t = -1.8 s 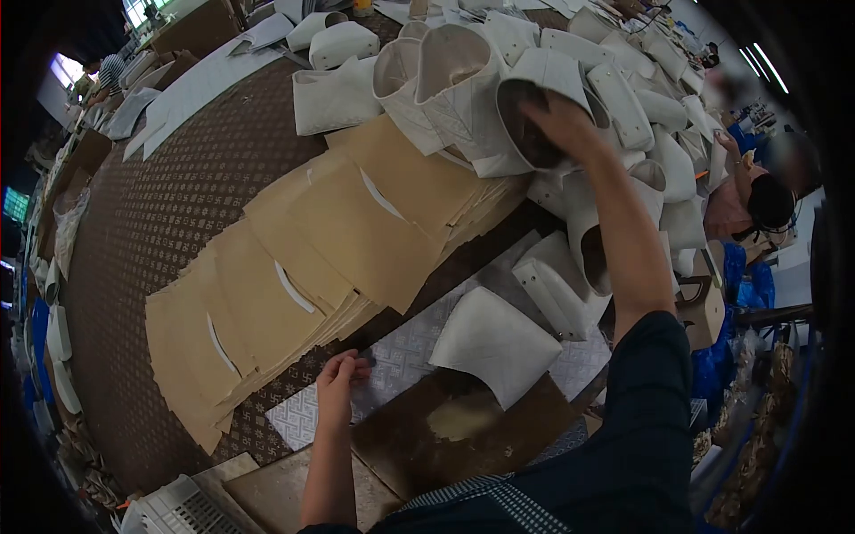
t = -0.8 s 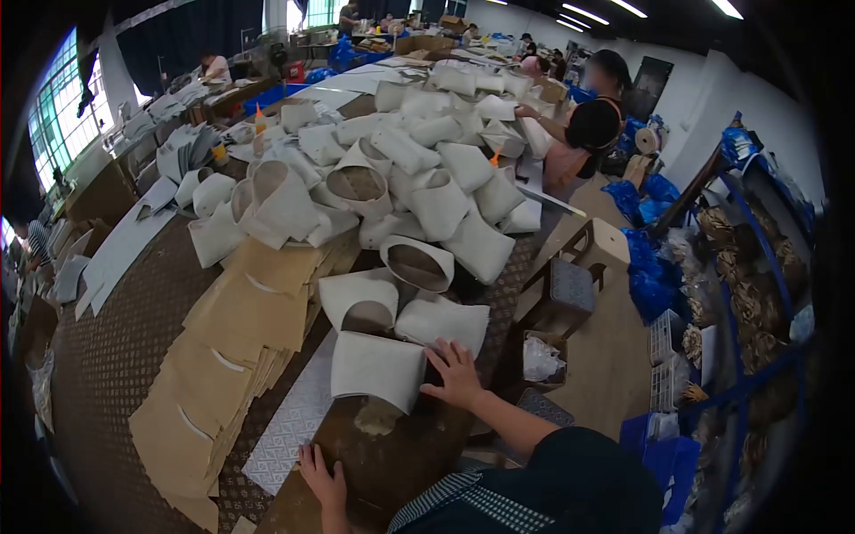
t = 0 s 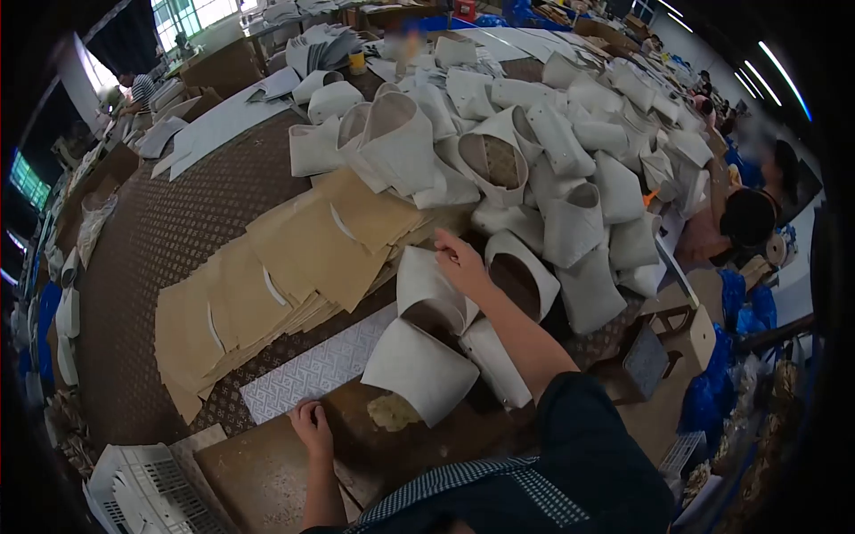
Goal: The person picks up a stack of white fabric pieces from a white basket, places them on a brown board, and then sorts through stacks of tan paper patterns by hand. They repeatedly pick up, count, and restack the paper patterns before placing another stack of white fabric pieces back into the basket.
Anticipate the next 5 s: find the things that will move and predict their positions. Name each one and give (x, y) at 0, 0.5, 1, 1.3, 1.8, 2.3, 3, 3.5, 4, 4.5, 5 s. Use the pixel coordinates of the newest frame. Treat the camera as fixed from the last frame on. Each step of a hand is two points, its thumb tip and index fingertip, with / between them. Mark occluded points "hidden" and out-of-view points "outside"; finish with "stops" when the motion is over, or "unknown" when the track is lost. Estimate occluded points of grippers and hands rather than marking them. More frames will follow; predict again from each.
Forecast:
white quilted bag shell with studs: (398, 140) (355, 119) (346, 152) (346, 152) (346, 152) (346, 152) (346, 152) (346, 152) (362, 177) (321, 342) (272, 381)
white quilted bag shell: (448, 184) (411, 87) (426, 140) stops
small stack of tan-backed white panels: (341, 234) (341, 234) (376, 218) (376, 214) (384, 213) (397, 212) (387, 238) (389, 237) (378, 236) (346, 402) (319, 440)
left hand: (322, 410)/(314, 401) (321, 408)/(308, 396) (358, 271)/(334, 249) (366, 238)/(337, 222) (377, 227)/(344, 213) (388, 231)/(360, 211) (335, 293)/(339, 297) (359, 259)/(374, 264) (374, 255)/(379, 256) (333, 449)/(337, 441) (325, 508)/(335, 512)
right hand: (442, 257)/(439, 236) (401, 136)/(392, 120) (420, 174)/(434, 162) (412, 172)/(430, 155) (419, 178)/(427, 177) (417, 196)/(424, 195) (435, 221)/(454, 224) (439, 218)/(443, 226) (417, 224)/(419, 223) (377, 422)/(376, 414) (368, 453)/(376, 448)

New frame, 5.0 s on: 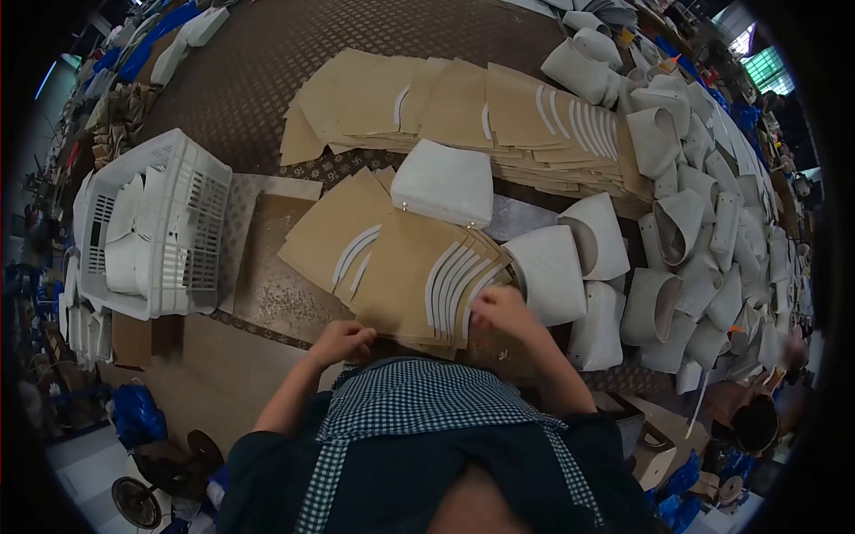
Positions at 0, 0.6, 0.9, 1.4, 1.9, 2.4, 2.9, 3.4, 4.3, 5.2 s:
white quilted bag shell with studs: (444, 183) (508, 177) (640, 202) stops
small stack of tan-backed white panels: (401, 267) (402, 257) (401, 259) (409, 258) (411, 262) (383, 258) (397, 262) (400, 263) (422, 280) (430, 283)
left hand: (371, 328)/(371, 339) (324, 221)/(314, 201) (351, 233)/(341, 209) (418, 295)/(413, 261) (437, 294)/(436, 267) (319, 204)/(319, 194) (354, 232)/(330, 207) (353, 225)/(332, 202) (377, 241)/(378, 232) (395, 257)/(375, 229)
right hand: (471, 306)/(474, 307) (530, 176)/(537, 171) (608, 244)/(614, 235) (465, 317)/(482, 303) (469, 314)/(471, 309) (350, 270)/(358, 267) (475, 323)/(484, 313) (471, 325)/(480, 315) (469, 324)/(478, 318) (482, 312)/(491, 309)

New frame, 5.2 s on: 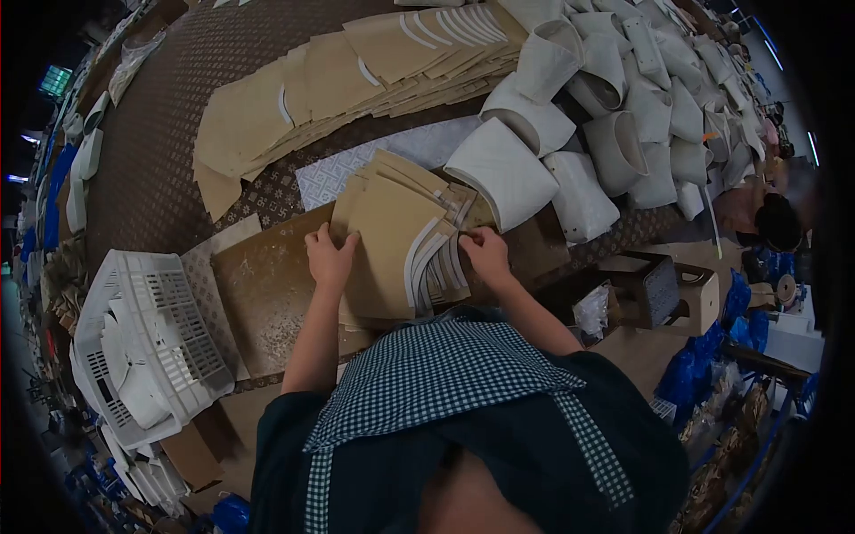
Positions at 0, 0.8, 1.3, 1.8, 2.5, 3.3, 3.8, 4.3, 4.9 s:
small stack of tan-backed white panels: (398, 240) (396, 239) (375, 233) (387, 271) (404, 282) (381, 247) (382, 253) (384, 253) (367, 246)
left hand: (353, 237)/(322, 223) (357, 236)/(334, 233) (341, 236)/(337, 235) (348, 267)/(348, 227) (377, 300)/(366, 267) (353, 283)/(326, 260) (366, 293)/(331, 272) (365, 294)/(331, 274) (367, 302)/(354, 278)
right hand: (460, 239)/(468, 231) (416, 252)/(417, 246) (375, 248)/(381, 235) (424, 281)/(425, 222) (432, 297)/(425, 257) (419, 237)/(421, 205) (403, 197)/(405, 179) (416, 267)/(430, 261) (413, 249)/(403, 250)

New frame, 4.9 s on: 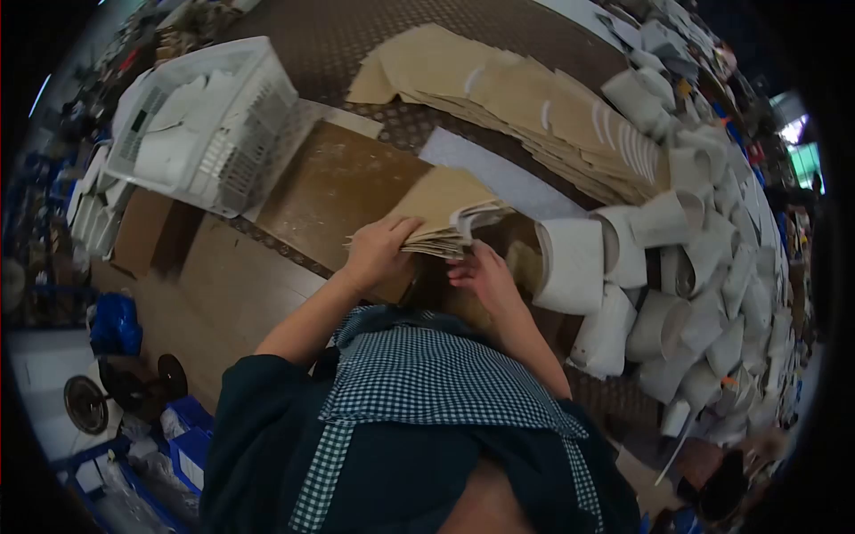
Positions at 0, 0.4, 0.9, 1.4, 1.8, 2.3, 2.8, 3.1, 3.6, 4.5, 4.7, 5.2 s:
small stack of tan-backed white panels: (444, 216) (415, 225) (187, 141) (186, 82) (234, 103) (224, 93) (217, 90) stops
large fanned stack of tan panels: (554, 117) (554, 117) (554, 117) (554, 117) (554, 117) (554, 117) (554, 117) (554, 117) (559, 137) (560, 138) (563, 133) (558, 139)
left hand: (412, 246)/(423, 220) (286, 241)/(300, 174) (138, 127)/(153, 120) (171, 74)/(177, 76) (214, 83)/(206, 73) (225, 74)/(227, 55) (386, 89)/(397, 87) (502, 150)/(503, 160) (535, 123)/(527, 141) (537, 119)/(533, 128) (540, 116)/(533, 123) (530, 126)/(527, 141)
right hand: (475, 247)/(464, 243) (483, 223)/(493, 191) (224, 139)/(246, 122) (203, 75)/(225, 50) (272, 134)/(276, 127) (312, 175)/(324, 167) (564, 181)/(566, 191) (610, 186)/(599, 203) (607, 181)/(593, 190) (594, 157)/(588, 170) (594, 154)/(591, 168) (574, 168)/(564, 179)

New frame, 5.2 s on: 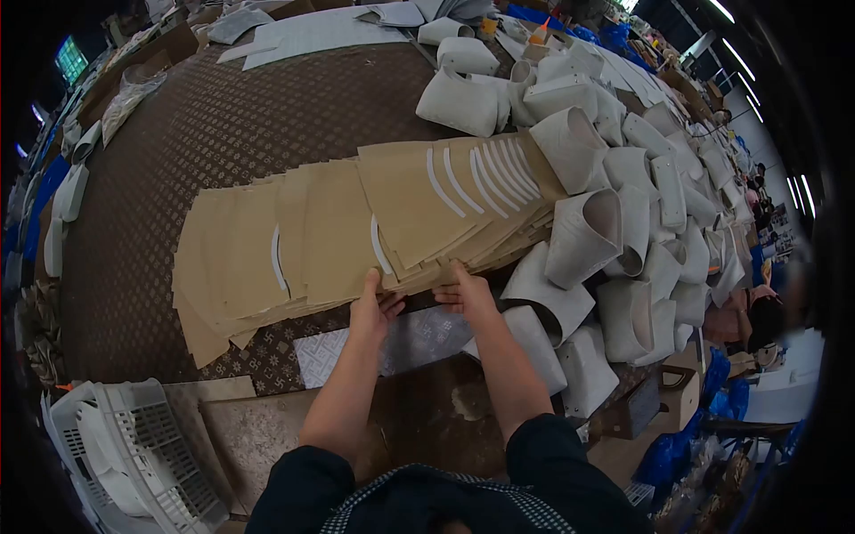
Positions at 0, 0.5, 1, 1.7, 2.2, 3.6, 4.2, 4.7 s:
large fanned stack of tan panels: (407, 214) (408, 211) (411, 205) (366, 401) (362, 421) (364, 417) (323, 448) (314, 418)
left hand: (377, 270)/(384, 275) (379, 266)/(387, 266) (388, 256)/(381, 250) (320, 467)/(324, 458) (338, 492)/(321, 464) (421, 474)/(417, 443) (325, 461)/(338, 448) (287, 443)/(256, 418)
right hand: (452, 266)/(448, 278) (476, 244)/(467, 248) (461, 237)/(460, 235) (393, 483)/(384, 476) (470, 455)/(490, 430) (476, 448)/(475, 436) (385, 531)/(387, 508) (337, 477)/(347, 452)

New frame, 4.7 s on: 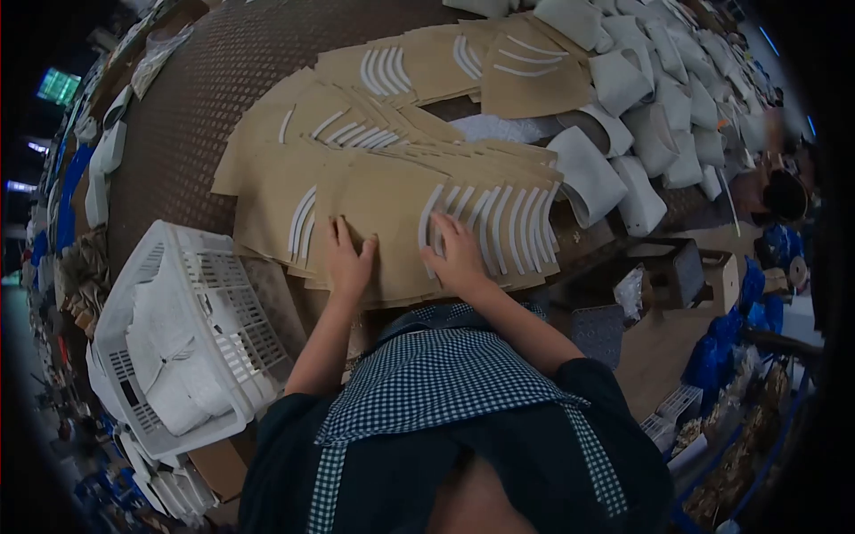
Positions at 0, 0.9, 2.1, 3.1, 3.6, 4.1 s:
small stack of tan-backed white panels: hidden (475, 221) (525, 216) (520, 232) (390, 351) (381, 345)
left hand: (372, 239)/(339, 218) (422, 263)/(395, 235) (493, 227)/(463, 209) (468, 274)/(462, 246) (356, 368)/(318, 321) (347, 359)/(329, 319)
right hand: (427, 249)/(437, 214) (411, 238)/(402, 228) (557, 215)/(552, 213) (538, 280)/(533, 251) (413, 348)/(397, 317) (399, 348)/(400, 313)

